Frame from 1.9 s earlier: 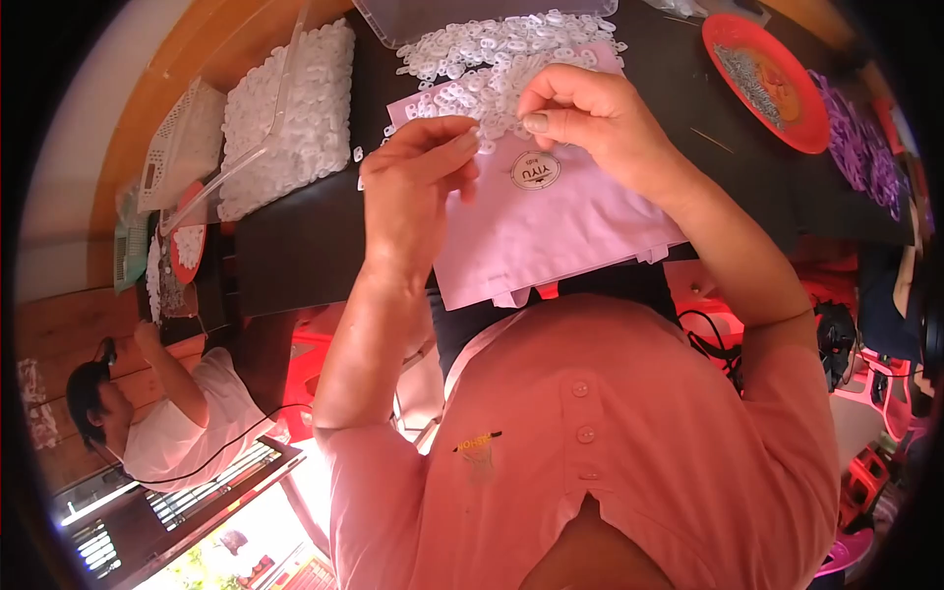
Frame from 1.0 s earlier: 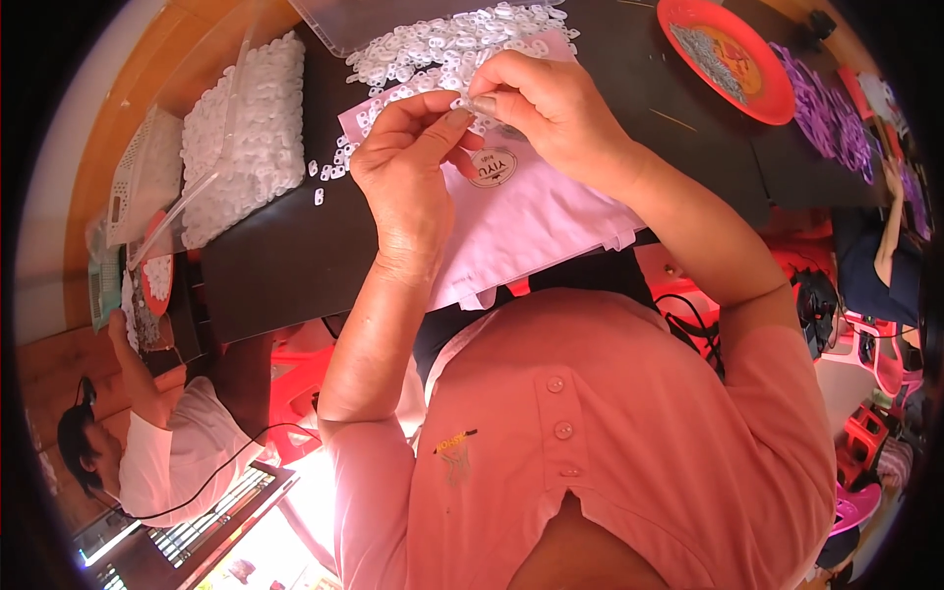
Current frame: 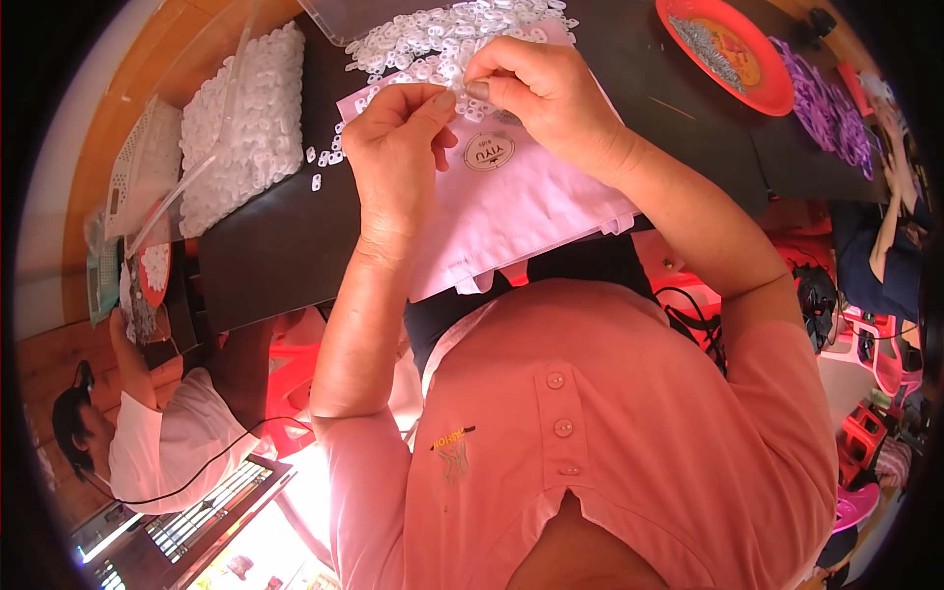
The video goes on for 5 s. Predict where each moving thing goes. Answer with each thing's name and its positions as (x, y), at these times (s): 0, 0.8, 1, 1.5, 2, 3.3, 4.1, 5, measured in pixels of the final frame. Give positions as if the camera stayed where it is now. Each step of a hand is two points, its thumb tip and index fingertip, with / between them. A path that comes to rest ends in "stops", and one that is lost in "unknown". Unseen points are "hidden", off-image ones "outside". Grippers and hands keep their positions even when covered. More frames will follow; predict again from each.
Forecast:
small white plastic cord stopper piece: (453, 91) (356, 92) (334, 96) (352, 89) (365, 81) (425, 87) (449, 95) (448, 107)
small white plastic cord stopper shell: hidden hidden hidden hidden hidden (441, 75) (454, 84) (447, 98)
left hand: (444, 95)/(448, 97) (352, 99)/(362, 99) (330, 103)/(339, 102) (347, 96)/(356, 98) (351, 88)/(363, 84) (420, 92)/(427, 93) (448, 97)/(441, 72) (468, 118)/(449, 89)
right hand: (485, 81)/(477, 75) (510, 65)/(505, 62) (494, 96)/(484, 92) (457, 131)/(452, 120) (396, 165)/(392, 155) (455, 74)/(440, 65) (462, 81)/(444, 61) (454, 89)/(466, 112)

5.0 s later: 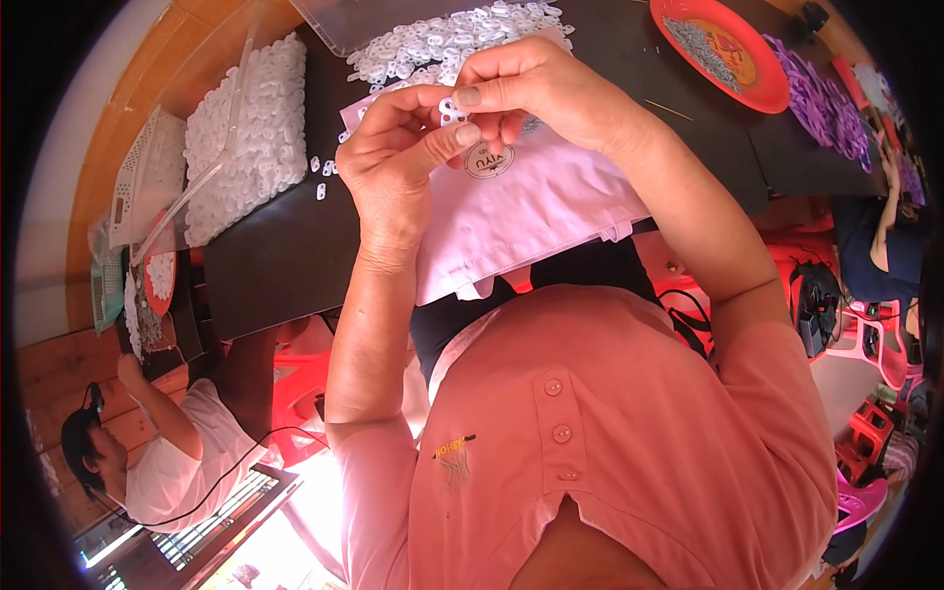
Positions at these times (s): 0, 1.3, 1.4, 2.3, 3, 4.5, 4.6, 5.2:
small white plastic cord stopper shell: (448, 105) (446, 74) (451, 66) (508, 6) (469, 110) (460, 102) (459, 102) (462, 83)
left hand: (470, 125)/(451, 96) (472, 129)/(440, 101) (455, 129)/(421, 109) (491, 131)/(486, 118) (456, 120)/(465, 133) (445, 102)/(459, 112) (444, 100)/(457, 111) (446, 134)/(435, 123)
right hand: (456, 96)/(467, 119) (456, 77)/(457, 106) (461, 63)/(461, 96) outside/(518, 30) (482, 109)/(474, 98) (468, 98)/(466, 98) (467, 95)/(464, 95) (476, 84)/(470, 81)

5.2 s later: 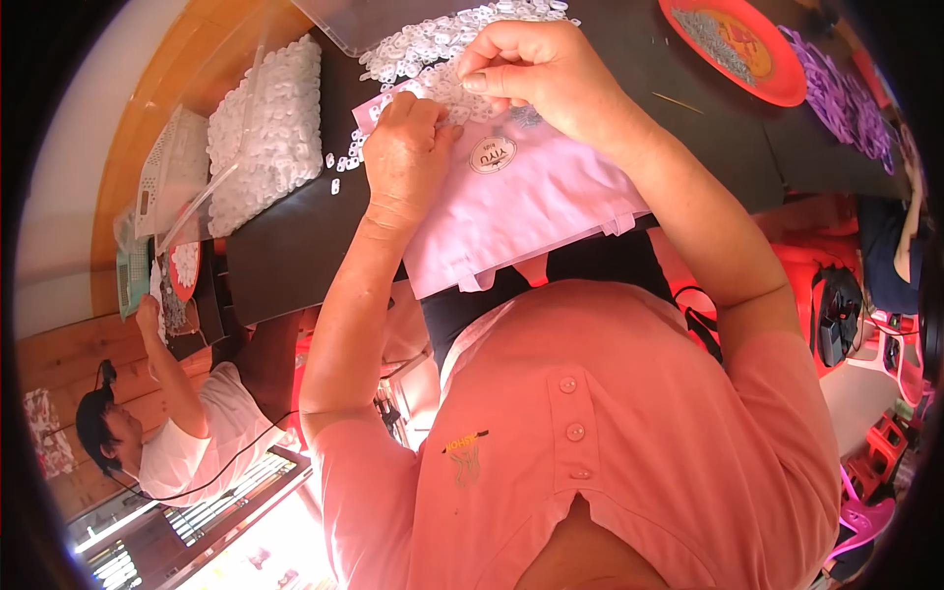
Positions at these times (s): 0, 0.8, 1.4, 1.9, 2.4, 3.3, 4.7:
small white plastic cord stopper shell: (460, 81) (452, 83) (454, 92) (450, 100) (456, 92) (450, 98) (453, 107)
left hand: (454, 130)/(443, 119) (442, 95)/(440, 80) (442, 100)/(433, 87) (441, 107)/(426, 93) (420, 92)/(420, 81) (449, 105)/(455, 104) (451, 109)/(452, 113)
right hand: (474, 82)/(468, 79) (464, 80)/(462, 82) (476, 88)/(470, 80) (475, 94)/(464, 90) (479, 87)/(467, 84) (482, 86)/(469, 83) (469, 108)/(468, 105)

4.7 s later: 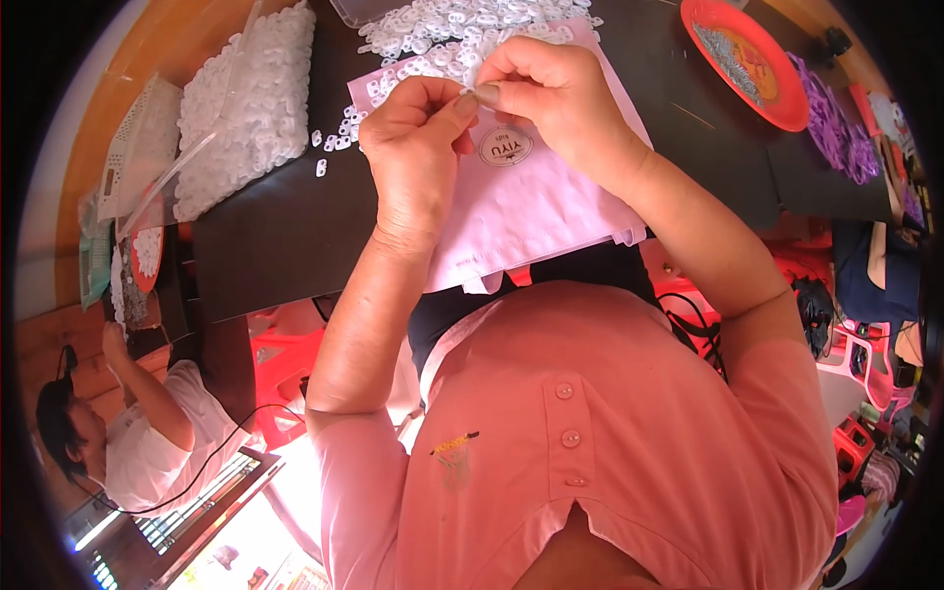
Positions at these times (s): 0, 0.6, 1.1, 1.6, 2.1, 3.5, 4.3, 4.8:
small white plastic cord stopper shell: (470, 91) (570, 8) hidden hidden hidden hidden hidden hidden
small white plastic cord stopper piece: hidden hidden hidden hidden hidden (471, 71) (483, 42) (429, 67)
left hand: (468, 93)/(468, 98) (406, 80)/(413, 79) (408, 81)/(418, 82) (415, 81)/(423, 87) (419, 82)/(427, 87) (452, 81)/(463, 81) (432, 81)/(439, 80) (413, 74)/(420, 68)
right hand: (488, 95)/(486, 91) (564, 7)/(556, 4) (582, 71)/(567, 59) (576, 70)/(552, 56) (575, 70)/(574, 61) (482, 63)/(472, 60) (496, 45)/(483, 41) (464, 129)/(454, 120)

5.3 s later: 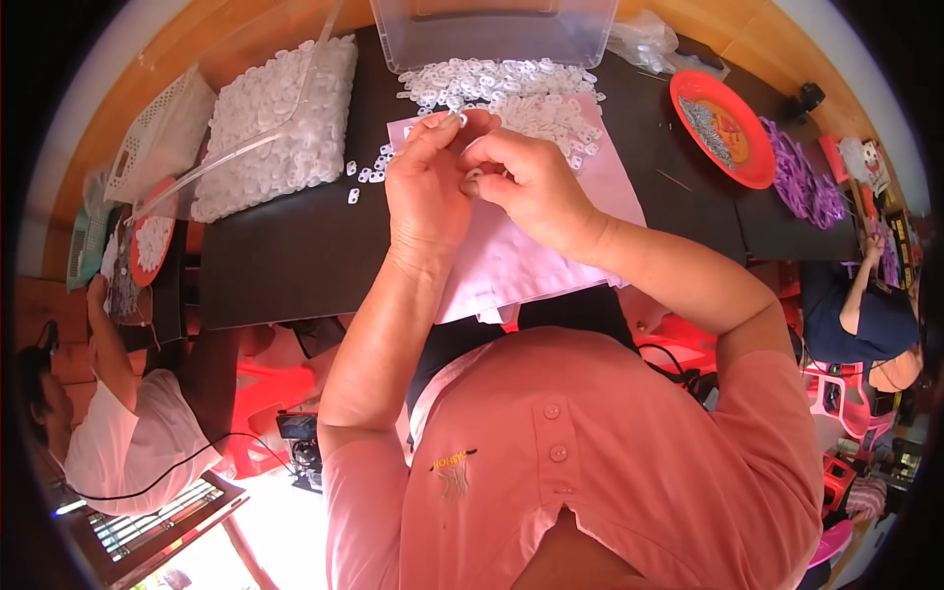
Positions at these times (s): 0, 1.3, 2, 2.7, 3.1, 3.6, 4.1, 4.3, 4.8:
small white plastic cord stopper piece: (457, 118) (492, 139) (499, 140) (507, 142) (499, 144) (505, 135) (514, 157) (511, 161) (511, 170)
small white plastic cord stopper shell: hidden (511, 127) (498, 128) (511, 130) (506, 135) (511, 128) (512, 150) (511, 154) (511, 165)
left hand: (450, 123)/(458, 117) (489, 141)/(488, 147) (492, 143)/(492, 147) (503, 144)/(502, 146) (499, 148)/(499, 153) (502, 143)/(498, 141) (530, 170)/(513, 134) (533, 176)/(512, 140) (532, 183)/(509, 152)
right hand: (478, 180)/(468, 171) (518, 123)/(512, 116) (512, 125)/(504, 123) (524, 128)/(520, 142) (513, 139)/(513, 150) (524, 125)/(520, 140) (522, 140)/(525, 164) (523, 144)/(523, 170) (522, 155)/(525, 179)

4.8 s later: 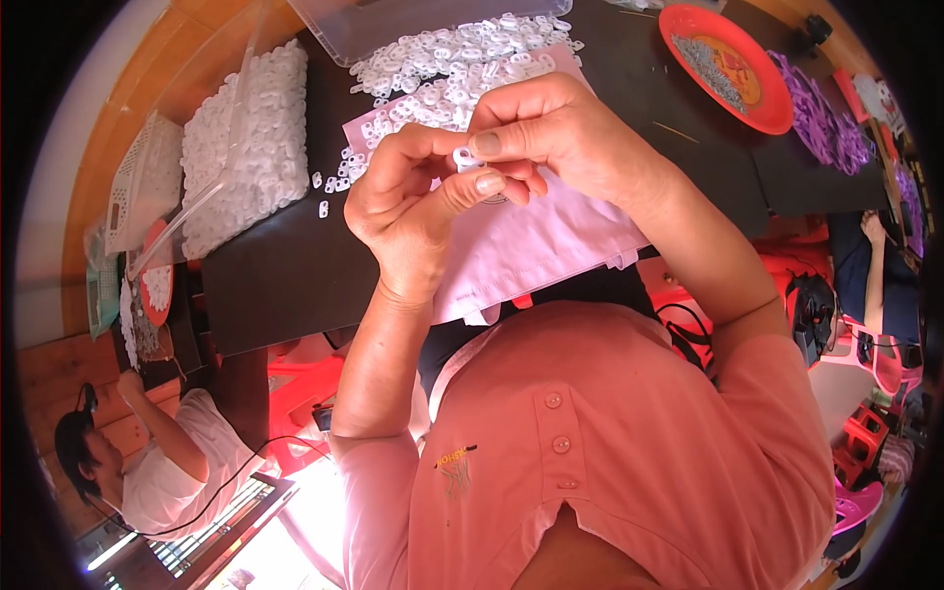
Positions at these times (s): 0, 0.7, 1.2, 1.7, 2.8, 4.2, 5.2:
small white plastic cord stopper piece: (466, 161) (458, 166) (462, 131) (458, 130) stops
small white plastic cord stopper shell: (465, 155) (456, 161) (462, 120) (458, 121) (469, 102) (462, 113) (458, 120)
left hand: (494, 171)/(460, 140) (486, 174)/(449, 147) (473, 139)/(452, 112) (454, 134)/(461, 135) (447, 129)/(451, 133) (457, 130)/(462, 132) (458, 131)/(461, 138)
right hand: (473, 142)/(487, 166) (465, 149)/(479, 173) (474, 114)/(476, 129) (467, 119)/(469, 122) (478, 100)/(473, 101) (473, 107)/(475, 123) (466, 122)/(471, 132)

